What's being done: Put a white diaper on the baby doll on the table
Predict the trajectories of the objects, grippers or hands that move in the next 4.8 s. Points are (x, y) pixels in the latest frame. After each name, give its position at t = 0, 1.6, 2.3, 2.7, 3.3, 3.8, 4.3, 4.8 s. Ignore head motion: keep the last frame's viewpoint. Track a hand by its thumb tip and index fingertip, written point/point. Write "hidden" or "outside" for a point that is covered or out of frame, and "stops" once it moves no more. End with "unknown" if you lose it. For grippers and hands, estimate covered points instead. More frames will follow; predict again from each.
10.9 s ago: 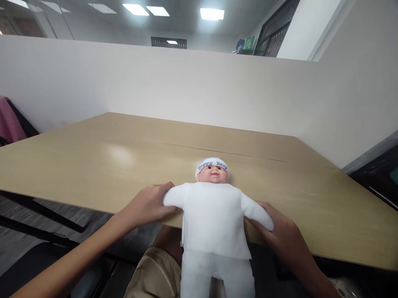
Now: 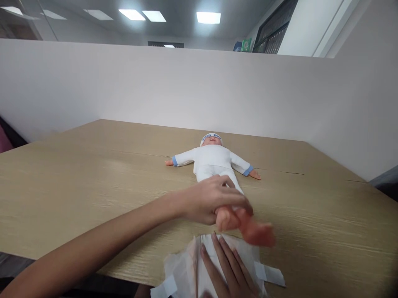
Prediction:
white diaper: (208, 269) (209, 215) (209, 213) (209, 203) (212, 170) (213, 179) (210, 186) (211, 185)
left hand: (234, 217)/(250, 216) (199, 212)/(209, 201) (187, 227)/(197, 214) (193, 206)/(193, 204) (204, 151)/(201, 154) (200, 154)/(198, 153) (236, 177)/(232, 170) (232, 178)/(230, 165)
right hand: (203, 280)/(202, 249) (238, 196)/(226, 190) (242, 216)/(225, 211) (233, 212)/(222, 208) (222, 154)/(221, 160) (235, 164)/(236, 166) (238, 180)/(241, 182) (244, 176)/(252, 186)

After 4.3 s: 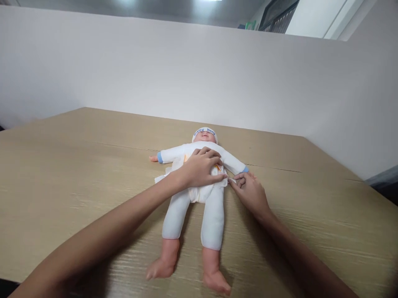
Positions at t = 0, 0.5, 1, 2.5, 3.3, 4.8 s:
left hand: (228, 175)/(224, 167) (224, 176)/(222, 161) (222, 178)/(221, 163) (192, 153)/(184, 165) (183, 155)/(181, 156) (192, 195)/(183, 195)
right hand: (230, 178)/(235, 179) (237, 174)/(245, 185) (216, 162)/(217, 165) (182, 166)/(187, 145) (207, 158)/(197, 142) (204, 201)/(209, 197)

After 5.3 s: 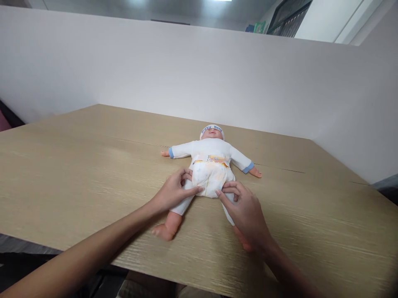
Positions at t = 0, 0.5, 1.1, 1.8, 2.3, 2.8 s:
baby doll in white outfit: (211, 157) (211, 157) (212, 157) outside outside outside
white diaper: (210, 176) (212, 177) outside stops
left hand: (203, 187)/(195, 177) (201, 177)/(201, 180) (187, 157)/(184, 147) outside outside outside
right hand: (219, 189)/(223, 190) (220, 187)/(218, 187) (244, 170)/(246, 163) (270, 280)/(247, 240) outside outside

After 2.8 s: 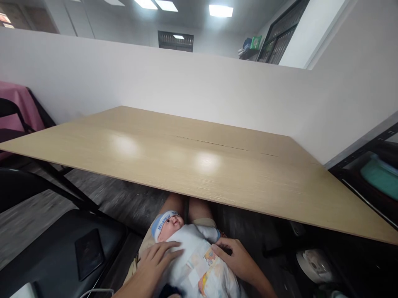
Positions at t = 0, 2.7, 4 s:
baby doll in white outfit: (190, 257) (179, 252) (193, 251)
left hand: (179, 292)/(185, 250) (223, 287)/(221, 269) unknown
right hand: (212, 244)/(213, 257) (216, 226)/(218, 223) (225, 231)/(227, 227)

